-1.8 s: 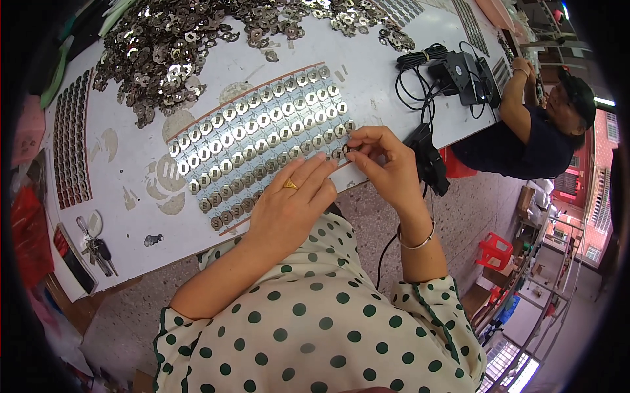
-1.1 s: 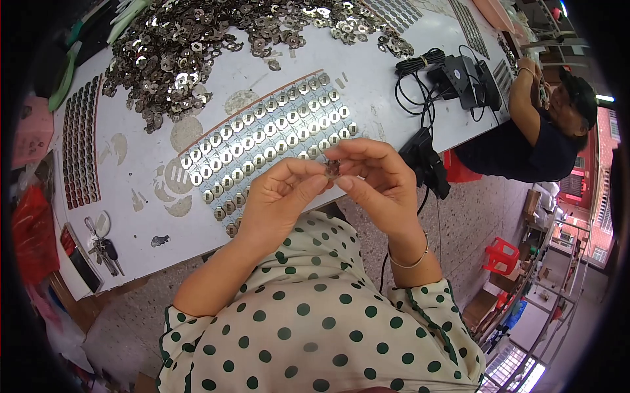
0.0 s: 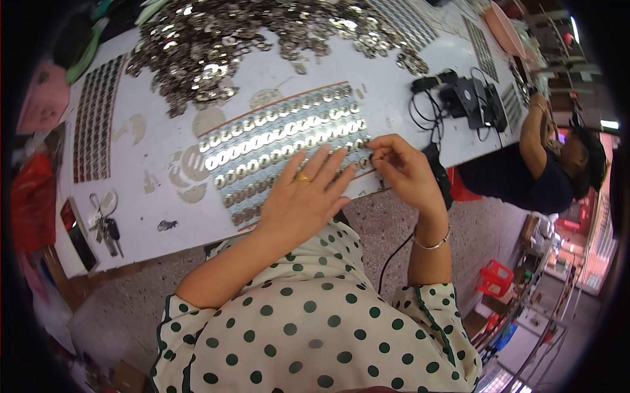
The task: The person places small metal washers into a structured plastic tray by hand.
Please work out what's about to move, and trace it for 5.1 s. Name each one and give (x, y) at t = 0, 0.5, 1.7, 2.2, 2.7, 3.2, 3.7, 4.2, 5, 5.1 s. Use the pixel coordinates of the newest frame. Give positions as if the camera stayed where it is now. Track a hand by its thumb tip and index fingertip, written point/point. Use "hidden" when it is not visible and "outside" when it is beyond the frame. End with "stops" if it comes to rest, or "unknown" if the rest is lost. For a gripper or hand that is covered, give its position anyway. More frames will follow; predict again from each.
plastic tray filled with washers: (285, 152) (294, 138) (297, 135) (296, 129) (289, 145) (289, 143) (134, 104) (80, 133) (89, 138) (90, 136)
plastic tray with round dark slots: (406, 20) (406, 20) (406, 20) (406, 20) (406, 20) (406, 20) (406, 20) (379, 8) outside outside
left hand: (344, 202)/(351, 169) (359, 197)/(359, 158) (361, 191)/(362, 155) (356, 185)/(361, 150) (286, 214)/(285, 172) (214, 213)/(158, 181) (85, 183)/(90, 165) (67, 184)/(70, 174) (76, 194)/(79, 181) (74, 203)/(77, 191)
right hand: (379, 163)/(372, 149) (381, 144)/(380, 129) (381, 159)/(377, 143) (381, 164)/(377, 142) (378, 163)/(375, 144) (385, 158)/(392, 135) (374, 49)/(379, 25) (409, 43)/(421, 26) (469, 22)/(467, 16) (468, 18)/(466, 12)

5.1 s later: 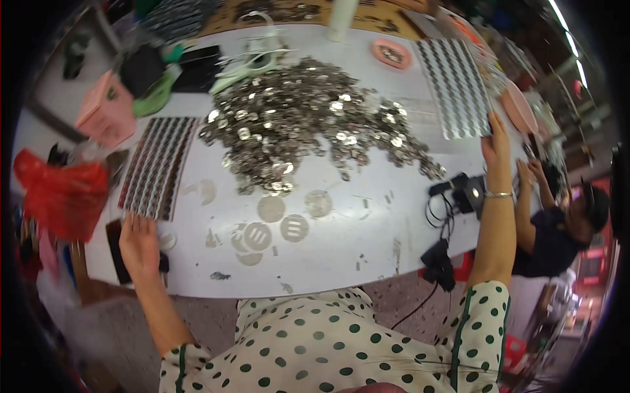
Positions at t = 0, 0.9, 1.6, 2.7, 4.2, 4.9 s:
plastic tray with round dark slots: (455, 88) (343, 243) (355, 243) stops
small metal washer: hidden (349, 175) (345, 215) (312, 230) hidden hidden
small metal washer: hidden hidden hidden hidden (290, 187) (304, 189)
left hand: (127, 215)/(132, 207) (307, 293)/(311, 264) (328, 289)/(326, 266) (329, 285)/(324, 261) (321, 269)/(317, 245) (321, 267)/(317, 245)
right hand: (491, 115)/(490, 108) (366, 186)/(364, 175) (343, 218)/(340, 204) (320, 232)/(317, 224) (303, 193)/(292, 180) (308, 194)/(305, 182)

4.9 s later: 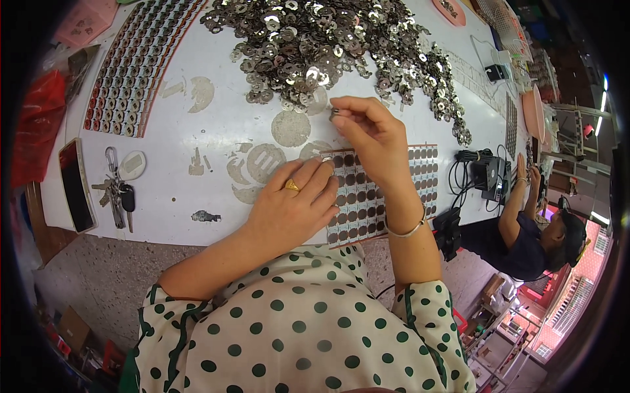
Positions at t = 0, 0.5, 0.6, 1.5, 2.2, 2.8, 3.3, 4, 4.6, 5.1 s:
small metal washer: (335, 111) (328, 159) (328, 159) (337, 159) stops
small metal washer: hidden (335, 112) (335, 112) (335, 113) (353, 156) (344, 160) (346, 159) stops
small metal washer: hidden hidden hidden hidden (318, 131) (318, 131) (318, 131) (318, 131) (315, 132) (362, 143)
right hand: (335, 119)/(334, 103) (341, 161)/(341, 156) (338, 163)/(337, 156) (346, 126)/(341, 104) (358, 151)/(355, 133) (346, 164)/(348, 155) (347, 171)/(354, 153) (351, 170)/(353, 154) (331, 150)/(322, 133) (374, 139)/(363, 129)

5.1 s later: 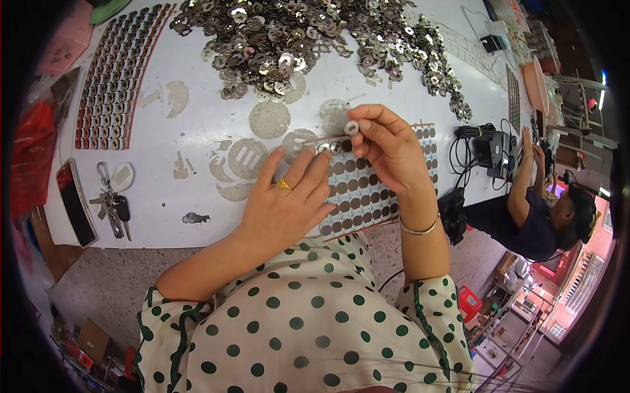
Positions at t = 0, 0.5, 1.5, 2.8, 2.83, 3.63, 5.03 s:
small metal washer: (351, 128) (344, 160) (343, 154) hidden hidden hidden hidden
small metal washer: hidden hidden hidden (327, 94) (327, 95) (366, 150) (352, 152)
left hand: (327, 208)/(320, 180) (339, 174)/(335, 157) (330, 205)/(327, 178) (330, 195)/(332, 182) (331, 196)/(331, 183) (327, 195)/(333, 179) (336, 208)/(334, 182)
right hand: (363, 122)/(350, 113) (350, 165)/(346, 144) (344, 157)/(346, 140) (343, 97)/(337, 79) (343, 98)/(337, 81) (366, 153)/(361, 132) (355, 162)/(360, 140)

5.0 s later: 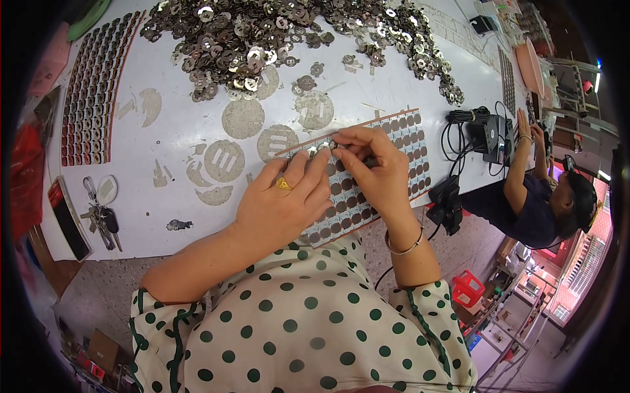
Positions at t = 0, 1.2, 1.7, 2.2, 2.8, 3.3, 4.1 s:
small metal washer: (306, 84) (348, 95) (347, 107) (352, 133) (345, 139) stops
small metal washer: hidden hidden (319, 96) (319, 96) (319, 96) (320, 95) (364, 132)
right hand: (339, 154)/(342, 131) (347, 100)/(344, 82) (354, 108)/(348, 95) (359, 140)/(355, 127) (349, 145)/(351, 133) (339, 115)/(330, 95) (372, 126)/(367, 120)

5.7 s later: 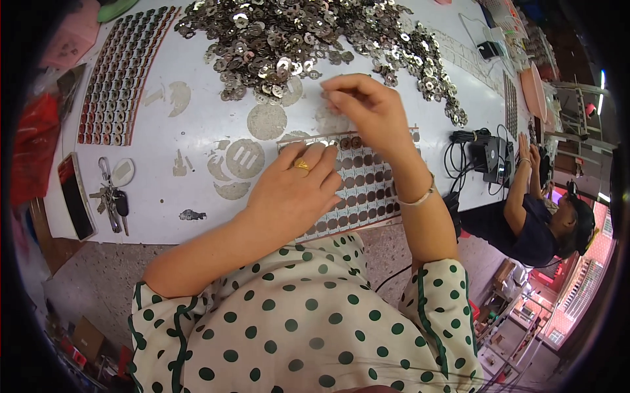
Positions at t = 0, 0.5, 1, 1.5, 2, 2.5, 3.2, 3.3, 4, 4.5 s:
small metal washer: (327, 95) (365, 138) (360, 142) (360, 141) (361, 140) (361, 140) hidden hidden hidden hidden
small metal washer: (340, 80) (340, 80) (340, 80) (340, 80) (340, 80) (357, 82) (334, 126) (330, 128) (335, 138) (384, 133)
left hand: (328, 201)/(330, 176) (336, 201)/(341, 173) (336, 201)/(342, 171) (336, 202)/(342, 172) (336, 200)/(343, 171) (340, 200)/(346, 171) (315, 128)/(322, 130) (312, 125)/(321, 128) (323, 149)/(324, 150) (330, 184)/(335, 177)
right hand: (333, 100)/(323, 90) (366, 147)/(366, 132) (367, 146)/(369, 139) (363, 146)/(366, 136) (366, 137)/(368, 127) (360, 84)/(354, 73) (337, 139)/(338, 112) (332, 143)/(329, 117) (338, 145)/(336, 128) (377, 142)/(379, 121)

